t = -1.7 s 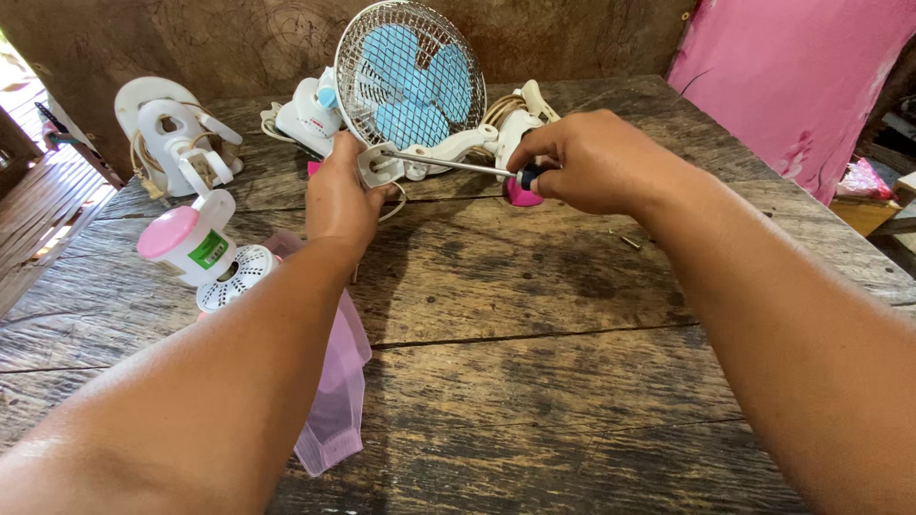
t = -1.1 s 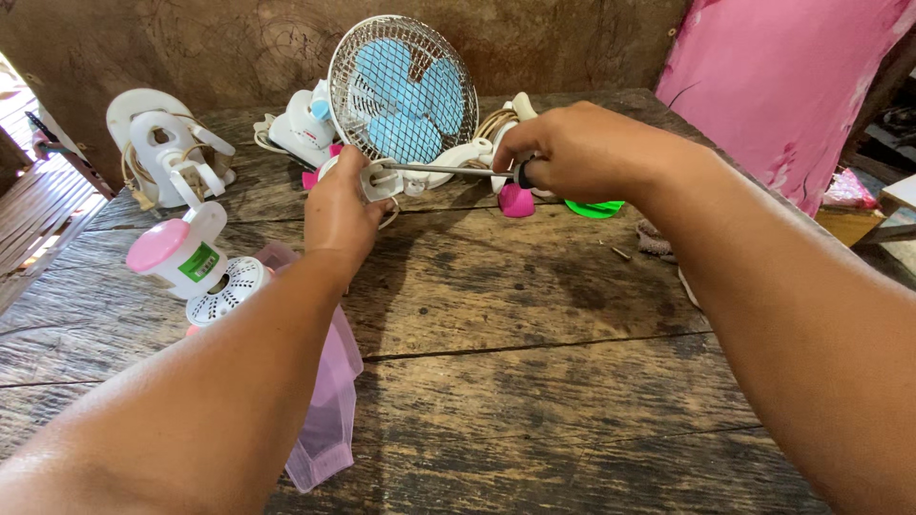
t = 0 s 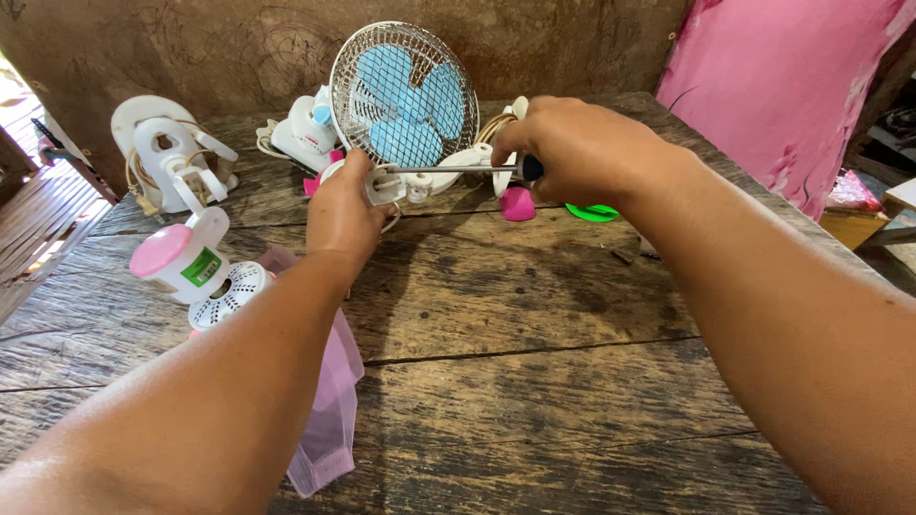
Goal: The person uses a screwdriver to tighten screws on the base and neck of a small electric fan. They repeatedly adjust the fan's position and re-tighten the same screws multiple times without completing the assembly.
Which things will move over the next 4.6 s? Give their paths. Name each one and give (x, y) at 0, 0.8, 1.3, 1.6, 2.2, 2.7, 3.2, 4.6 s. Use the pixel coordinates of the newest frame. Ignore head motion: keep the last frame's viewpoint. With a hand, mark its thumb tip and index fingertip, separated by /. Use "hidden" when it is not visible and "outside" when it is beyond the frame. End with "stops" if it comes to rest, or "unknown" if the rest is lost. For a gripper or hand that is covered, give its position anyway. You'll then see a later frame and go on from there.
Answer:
screwdriver with dark blue handle: (518, 169) (511, 167) (513, 161) (512, 163) (515, 168) (521, 172) (516, 172) (512, 150)
right hand: (540, 194)/(501, 162) (532, 182)/(500, 165) (518, 177)/(486, 160) (521, 174)/(486, 162) (523, 183)/(497, 166) (529, 189)/(503, 169) (525, 186)/(495, 167) (525, 167)/(487, 154)

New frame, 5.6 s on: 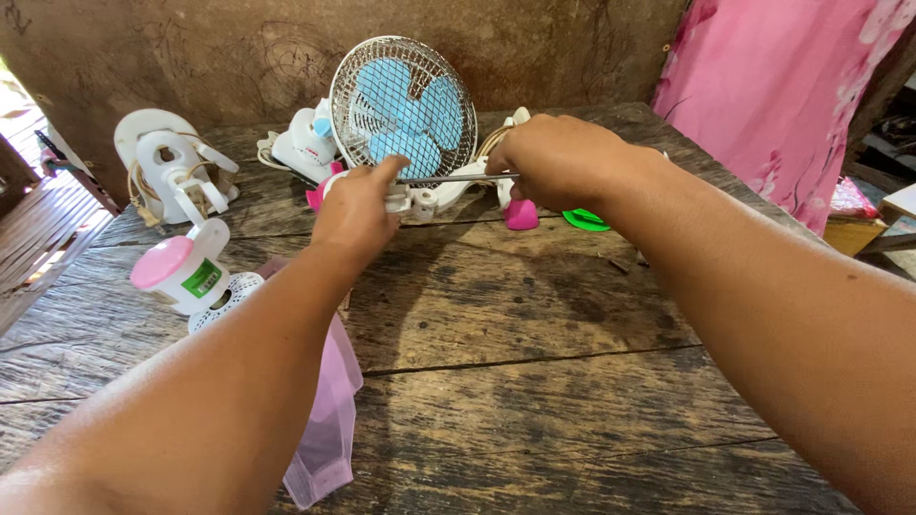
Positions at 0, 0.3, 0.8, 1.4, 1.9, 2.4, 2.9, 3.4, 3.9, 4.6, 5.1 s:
screwdriver with dark blue handle: (512, 176) (517, 177) (528, 186) (514, 174) (517, 166) (522, 173) (524, 180) (526, 185) (525, 182) (529, 185) (532, 188)
left hand: (388, 214)/(405, 165) (416, 197)/(413, 178) (404, 192)/(414, 190) (399, 218)/(408, 176) (392, 224)/(388, 174) (383, 220)/(380, 181) (373, 220)/(385, 186) (377, 222)/(387, 184) (373, 224)/(389, 186) stops
right hand: (523, 200)/(490, 178) (529, 191)/(490, 176) (570, 225)/(519, 168) (568, 195)/(555, 159) (569, 185)/(560, 150) (570, 184)/(570, 153) (582, 197)/(576, 164) (582, 203)/(583, 167) (585, 162)/(584, 157) (594, 169)/(594, 166) (604, 200)/(603, 175)

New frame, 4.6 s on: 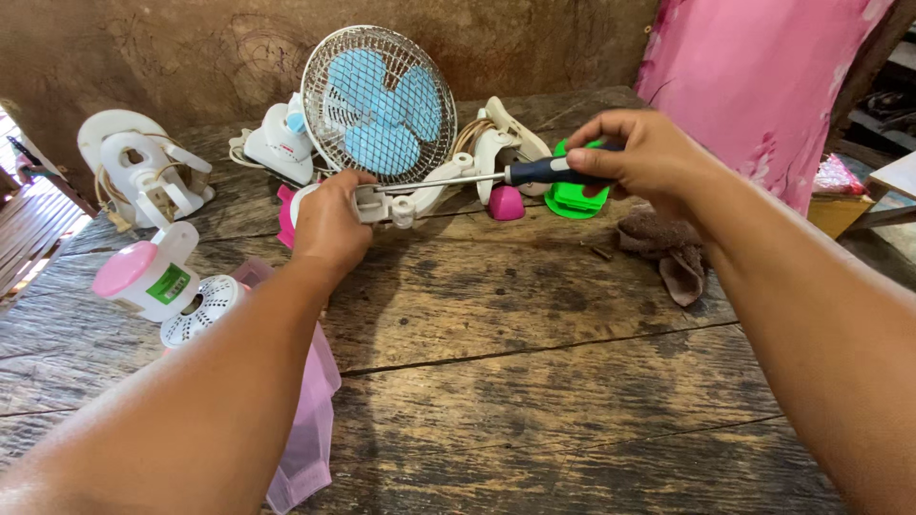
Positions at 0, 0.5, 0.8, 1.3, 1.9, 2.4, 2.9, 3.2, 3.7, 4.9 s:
screwdriver with dark blue handle: (508, 175) (513, 177) (514, 170) (516, 172) (517, 181) (522, 187) (522, 185) (523, 195) (518, 184) (519, 188)
left hand: (355, 224)/(369, 185) (354, 222)/(373, 183) (356, 223)/(375, 184) (360, 226)/(379, 188) (362, 229)/(378, 190) (364, 224)/(384, 188) (364, 228)/(384, 190) (366, 226)/(386, 191) (367, 227)/(383, 191) (381, 231)/(384, 195)
right hand: (573, 155)/(573, 152) (585, 186)/(583, 160) (566, 192)/(559, 147) (560, 175)/(548, 153) (543, 199)/(532, 168) (544, 205)/(534, 178) (539, 197)/(531, 173) (533, 219)/(528, 182) (521, 197)/(528, 185) (518, 213)/(524, 182)

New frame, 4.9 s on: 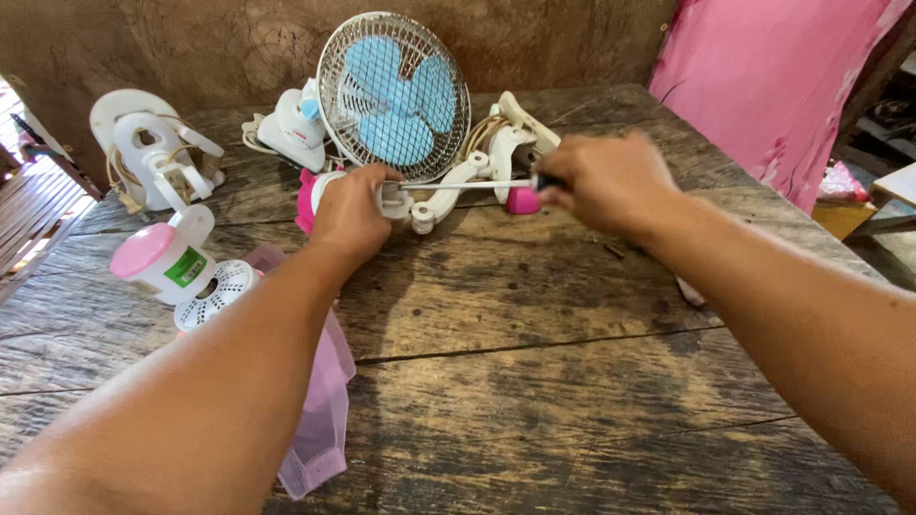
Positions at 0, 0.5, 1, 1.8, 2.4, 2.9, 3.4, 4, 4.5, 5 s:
screwdriver with dark blue handle: (535, 182) (535, 187) (541, 176) (541, 189) (539, 201) (517, 213) (514, 195) (520, 186) (529, 192) (545, 189)
white and pink clip fan body with jointed neck: (402, 205) (404, 206) (407, 209) (408, 209) (371, 192) (353, 184) (359, 184) (377, 200) (389, 201) (409, 207)
left hand: (393, 221)/(397, 184) (378, 216)/(398, 185) (382, 218)/(404, 187) (384, 218)/(404, 186) (364, 212)/(358, 166) (354, 209)/(340, 162) (363, 207)/(345, 159) (370, 215)/(362, 172) (361, 216)/(371, 174) (407, 221)/(401, 181)
right hand: (533, 207)/(539, 176) (532, 191)/(547, 165) (551, 189)/(559, 177) (543, 192)/(554, 183) (542, 200)/(549, 202) (518, 213)/(532, 214) (521, 215)/(524, 193) (529, 207)/(532, 174) (541, 212)/(541, 182) (547, 199)/(557, 173)

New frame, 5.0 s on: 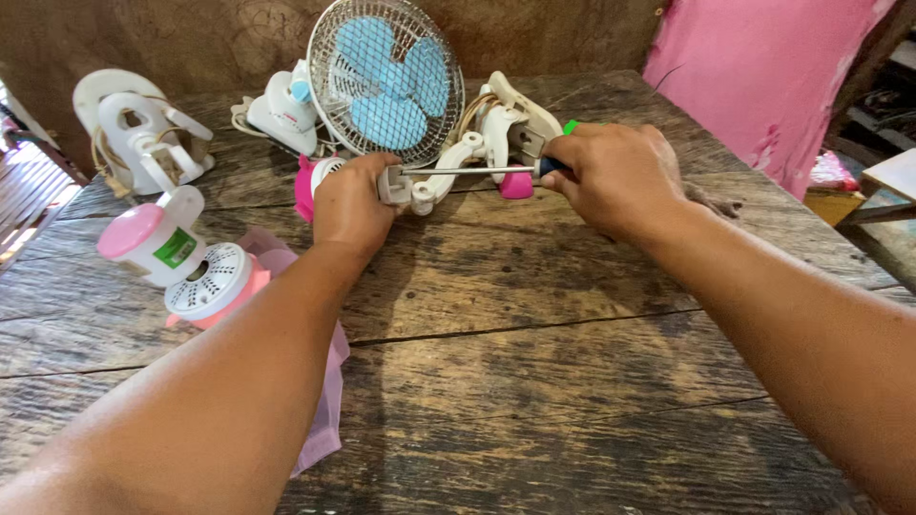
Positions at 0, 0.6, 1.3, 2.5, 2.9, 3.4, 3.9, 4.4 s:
screwdriver with dark blue handle: (538, 169) (542, 164) (563, 214) (520, 222) stops
white and pink clip fan body with jointed neck: (402, 189) (404, 193) (401, 185) (377, 177) (371, 181) (369, 181) (355, 182) (354, 184)
tiny metal fastener: hidden hidden hidden (589, 228) (581, 195) (413, 167) (353, 181) hidden
left hand: (401, 203)/(395, 162) (402, 213)/(398, 166) (398, 201)/(392, 159) (371, 202)/(356, 155) (373, 204)/(358, 154) (370, 207)/(353, 156) stops
right hand: (541, 179)/(550, 153) (550, 172)/(552, 158) (565, 225)/(571, 215) (589, 225)/(592, 217) (579, 193)/(586, 193) (414, 171)/(413, 163) (356, 176)/(360, 169) (354, 186)/(354, 178)

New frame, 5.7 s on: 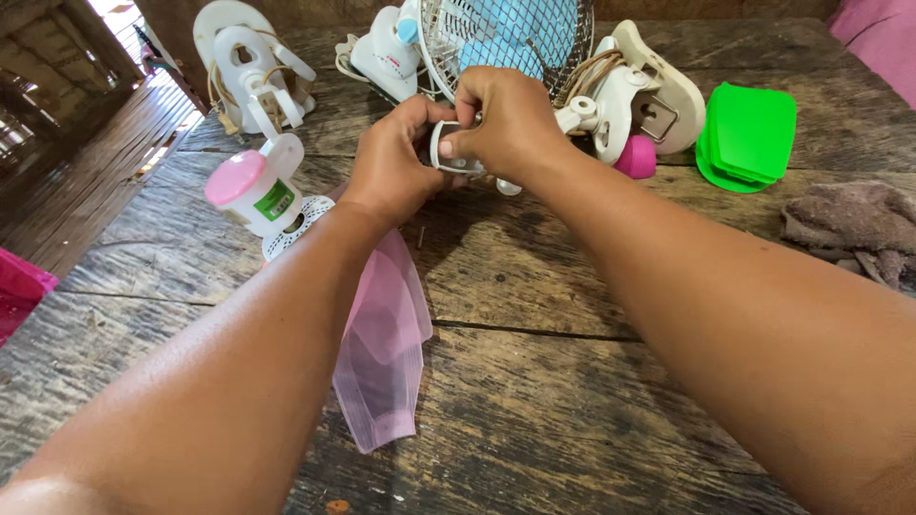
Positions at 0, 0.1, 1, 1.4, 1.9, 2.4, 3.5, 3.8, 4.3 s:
screwdriver with dark blue handle: hidden hidden hidden hidden hidden (654, 204) (635, 196) (643, 187) (638, 172)
white and pink clip fan body with jointed neck: (455, 149) (453, 149) (455, 148) (456, 153) (470, 154) (469, 141) (473, 112) (479, 117) (483, 117)
left hand: (466, 177)/(453, 126) (462, 180)/(451, 129) (465, 178)/(453, 124) (464, 181)/(451, 132) (467, 181)/(454, 127) (468, 167)/(442, 120) (467, 140)/(446, 61) (459, 154)/(458, 89) (464, 155)/(460, 87)
right hand: (442, 152)/(475, 128) (443, 150)/(476, 121) (446, 147)/(469, 121) (447, 148)/(466, 126) (487, 148)/(504, 116) (664, 260)/(667, 194) (661, 241)/(651, 184) (679, 237)/(668, 175) (674, 211)/(661, 150)

